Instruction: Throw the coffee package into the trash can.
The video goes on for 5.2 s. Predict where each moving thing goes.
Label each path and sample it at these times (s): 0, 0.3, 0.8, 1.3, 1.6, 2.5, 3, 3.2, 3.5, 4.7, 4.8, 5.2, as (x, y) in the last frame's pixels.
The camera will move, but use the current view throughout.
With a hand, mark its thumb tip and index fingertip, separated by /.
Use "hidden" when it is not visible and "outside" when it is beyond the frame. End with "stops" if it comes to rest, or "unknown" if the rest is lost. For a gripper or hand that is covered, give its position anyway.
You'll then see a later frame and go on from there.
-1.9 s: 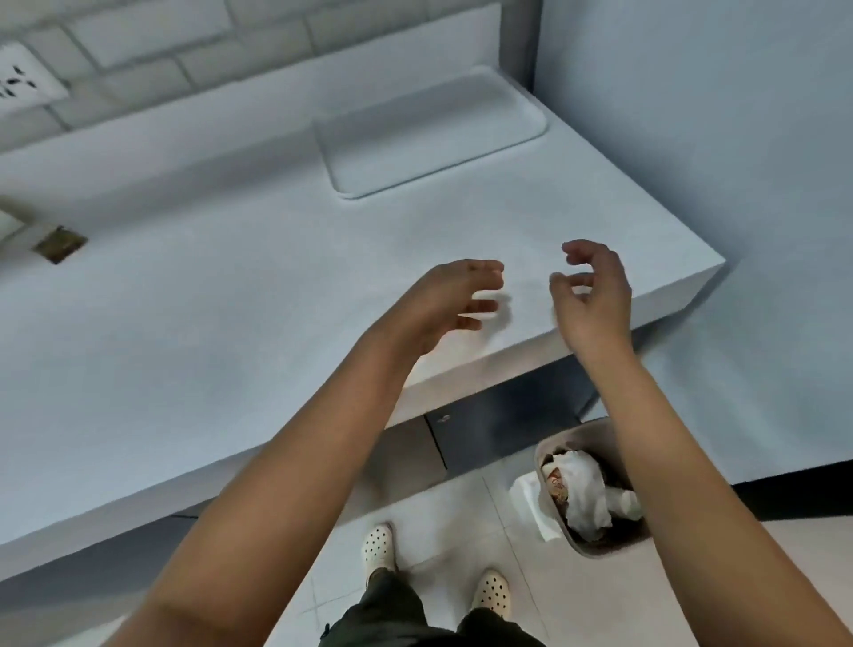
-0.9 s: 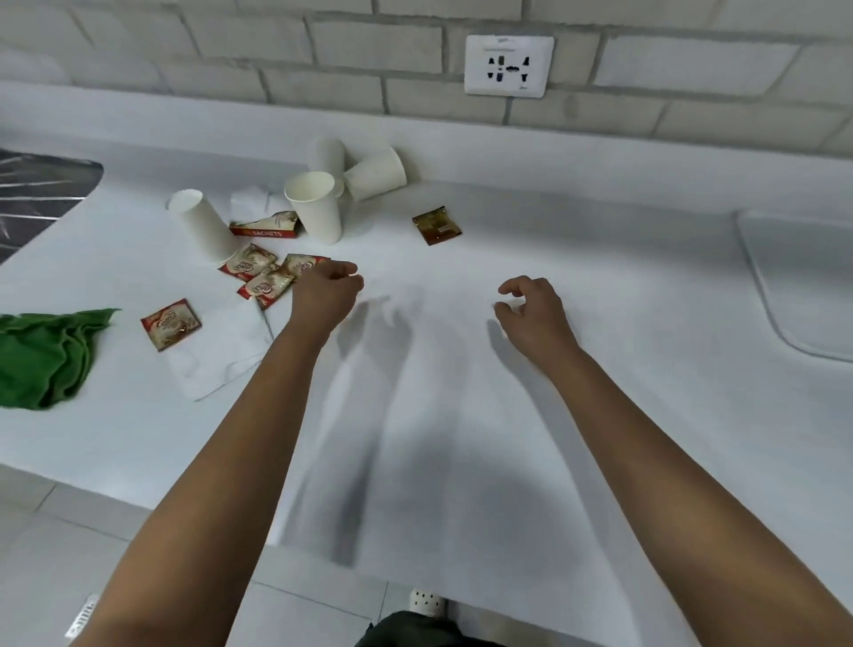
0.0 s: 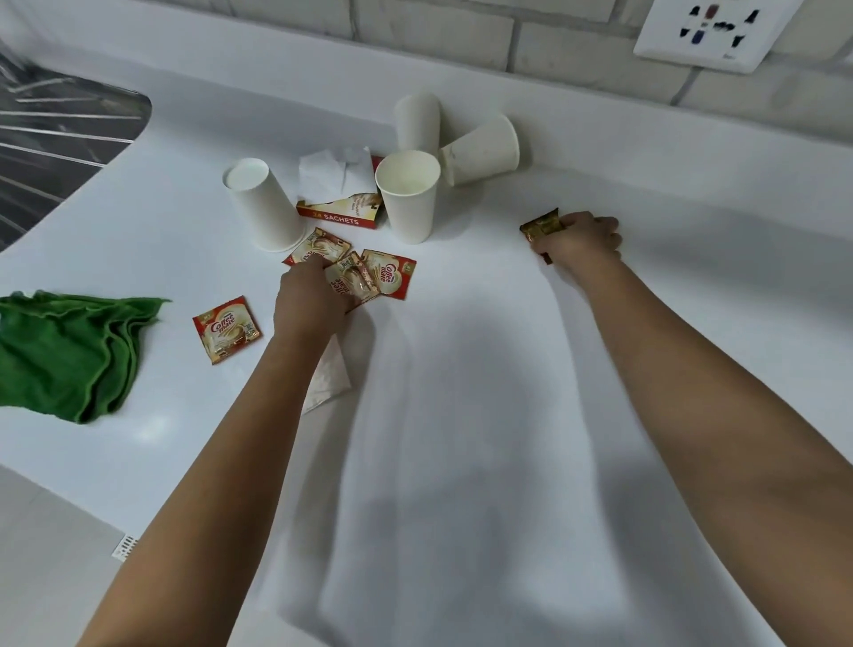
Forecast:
dark gold coffee sachet: (542, 232) (550, 244) (547, 249) (621, 286) outside outside hidden hidden hidden hidden hidden hidden
red and cream creamer sachet: (352, 280) (353, 281) (354, 278) (415, 258) (668, 360) outside outside outside outside hidden hidden hidden
left hand: (353, 292)/(327, 263) (354, 289)/(331, 261) (354, 292)/(333, 263) (417, 278)/(408, 254) (701, 409)/(714, 392) outside outside outside outside (214, 464)/(221, 431) (218, 417)/(223, 390) (213, 322)/(203, 291)
right hand: (540, 244)/(565, 223) (546, 264)/(566, 249) (564, 269)/(557, 259) (636, 302)/(632, 293) outside outside outside outside outside (365, 502)/(359, 472) (352, 461)/(347, 435) (273, 393)/(296, 346)

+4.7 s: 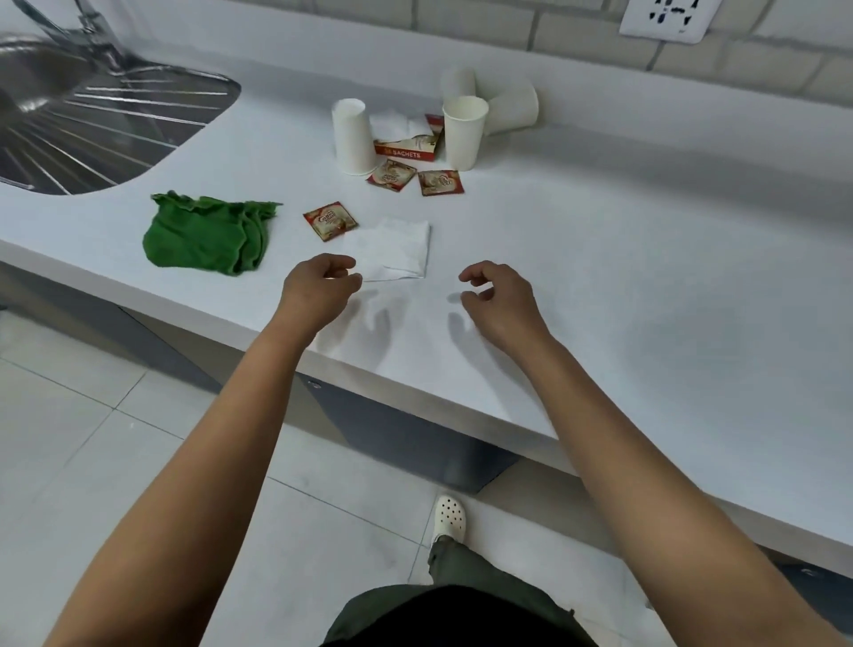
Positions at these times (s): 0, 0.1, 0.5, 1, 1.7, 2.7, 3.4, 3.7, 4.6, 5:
red and cream creamer sachet: (331, 220) (331, 220) (336, 214) (337, 227) (444, 231) outside outside outside outside hidden
white paper tissue: (389, 249) (389, 249) (389, 249) (387, 246) (512, 268) outside outside outside outside outside
left hand: (355, 272)/(352, 260) (349, 252)/(346, 241) (328, 206)/(316, 189) (339, 223)/(333, 194) (437, 213)/(444, 208) outside outside outside outside outside
right hand: (463, 291)/(456, 276) (448, 275)/(442, 262) (379, 248)/(390, 222) (395, 241)/(387, 233) (525, 270)/(519, 257) outside outside outside outside outside

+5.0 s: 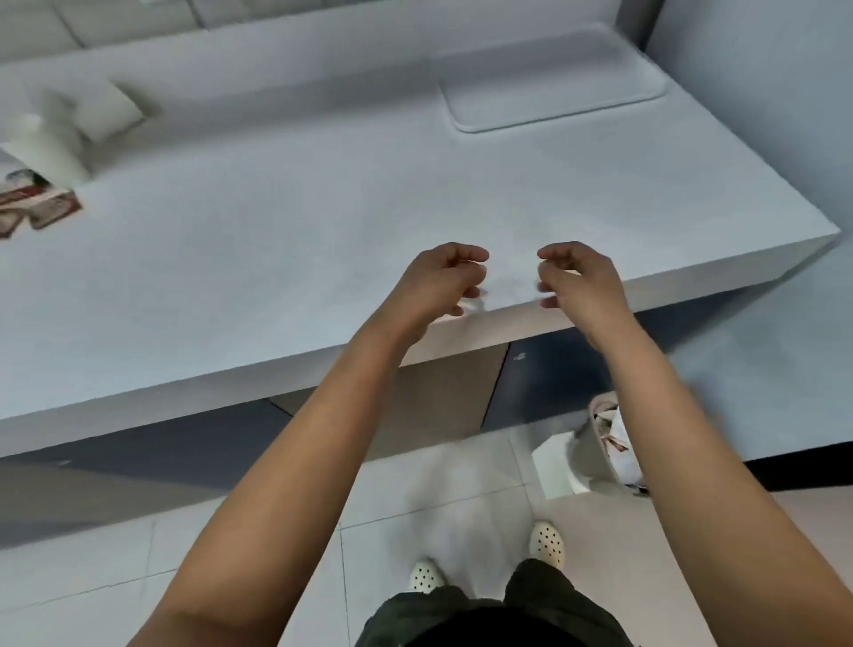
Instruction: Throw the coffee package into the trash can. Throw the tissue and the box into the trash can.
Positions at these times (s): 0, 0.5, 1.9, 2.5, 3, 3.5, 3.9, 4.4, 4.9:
white paper cup: outside outside outside outside (207, 215) (423, 297) (625, 354) (641, 410) (600, 431)
red and cream creamer sachet: (55, 209) (55, 209) (69, 208) (83, 195) (261, 244) (519, 353) (708, 426) (709, 440) (692, 448)
left hand: (466, 269)/(477, 257) (139, 279)/(147, 263) outside outside (153, 204)/(128, 169) (384, 290)/(367, 236) (613, 341)/(611, 292) (655, 375)/(643, 355) (642, 409)/(609, 397)
right hand: (532, 263)/(522, 251) (258, 251)/(250, 244) (47, 215)/(98, 196) (86, 197)/(84, 183) (271, 256)/(272, 235) (524, 362)/(548, 333) (708, 441)/(744, 419) (728, 448)/(723, 437) (699, 451)/(694, 441)

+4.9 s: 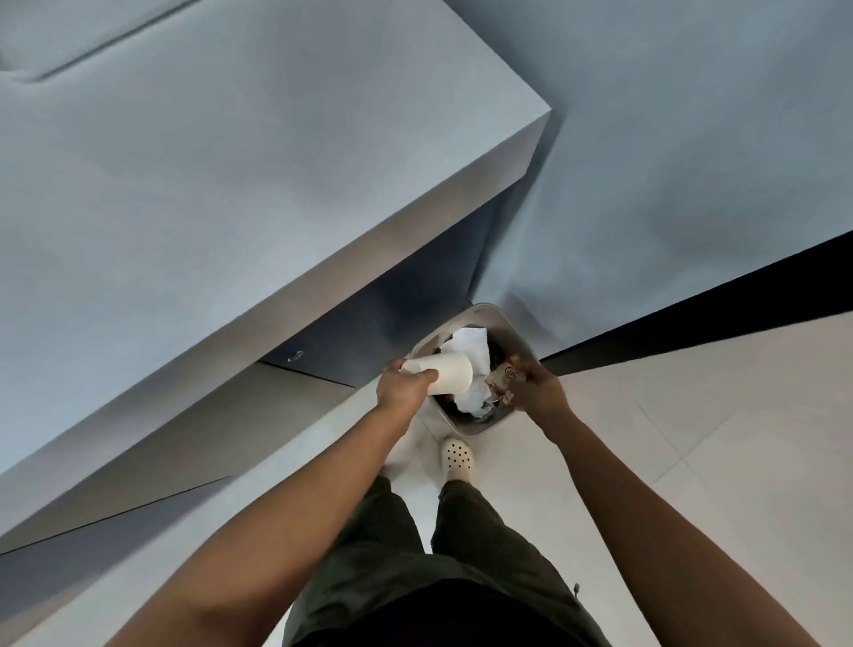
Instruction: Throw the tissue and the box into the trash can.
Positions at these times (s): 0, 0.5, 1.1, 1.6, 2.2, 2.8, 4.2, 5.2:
white paper cup: (440, 374) (450, 358) stops
white paper cup: outside outside outside outside outside outside outside (10, 373)
left hand: (436, 372)/(411, 362) (445, 385)/(439, 376) (258, 378)/(264, 350) outside outside outside outside outside
right hand: (507, 385)/(507, 371) (510, 395)/(502, 387) (336, 353)/(321, 335) outside outside outside outside outside/(41, 349)

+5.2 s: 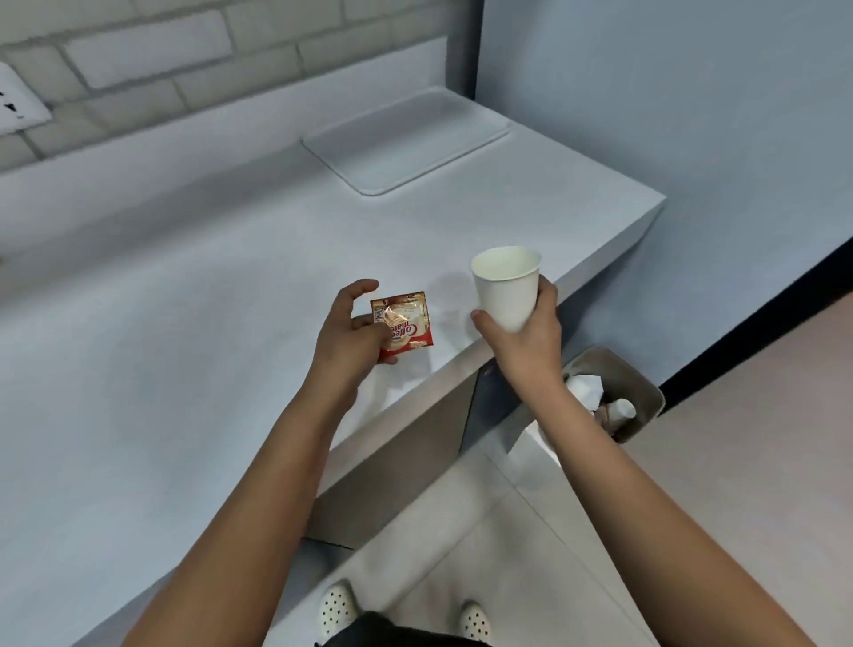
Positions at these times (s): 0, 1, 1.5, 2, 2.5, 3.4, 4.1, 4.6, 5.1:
red and cream creamer sachet: (403, 324) (591, 341) (584, 393) (605, 413) (605, 413) hidden hidden hidden hidden
white paper cup: (507, 285) (658, 345) (628, 387) (605, 397) stops
left hand: (380, 334)/(381, 285) (589, 330)/(602, 318) (594, 377)/(594, 371) (603, 390)/(592, 385) (632, 308)/(625, 299) (259, 408)/(253, 381) outside outside outside
right hand: (476, 310)/(524, 273) (655, 347)/(680, 337) (638, 389)/(647, 372) (637, 394)/(635, 381) (640, 285)/(634, 274) (323, 366)/(307, 349) (86, 358)/(70, 346) outside outside

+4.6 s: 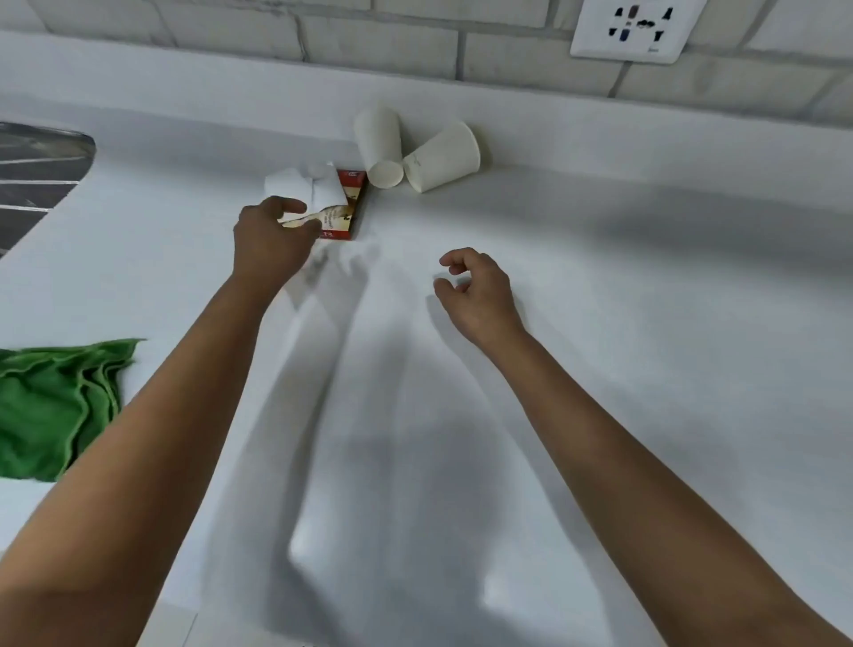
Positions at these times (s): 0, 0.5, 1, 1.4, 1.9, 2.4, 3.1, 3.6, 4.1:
folded white tissue: (305, 188) (318, 192) (297, 187) (282, 178) (396, 247) outside outside outside outside
red and yellow Coffee-mate box: (335, 212) (335, 212) (316, 205) (323, 204) (491, 313) outside outside outside outside
left hand: (314, 219)/(302, 206) (320, 191)/(287, 151) (283, 192)/(278, 185) (265, 182)/(270, 176) (382, 265)/(390, 254) outside outside outside outside
right hand: (438, 281)/(437, 264) (353, 227)/(373, 222) (327, 205)/(352, 211) (352, 212)/(358, 213) (543, 348)/(543, 364) outside outside outside outside

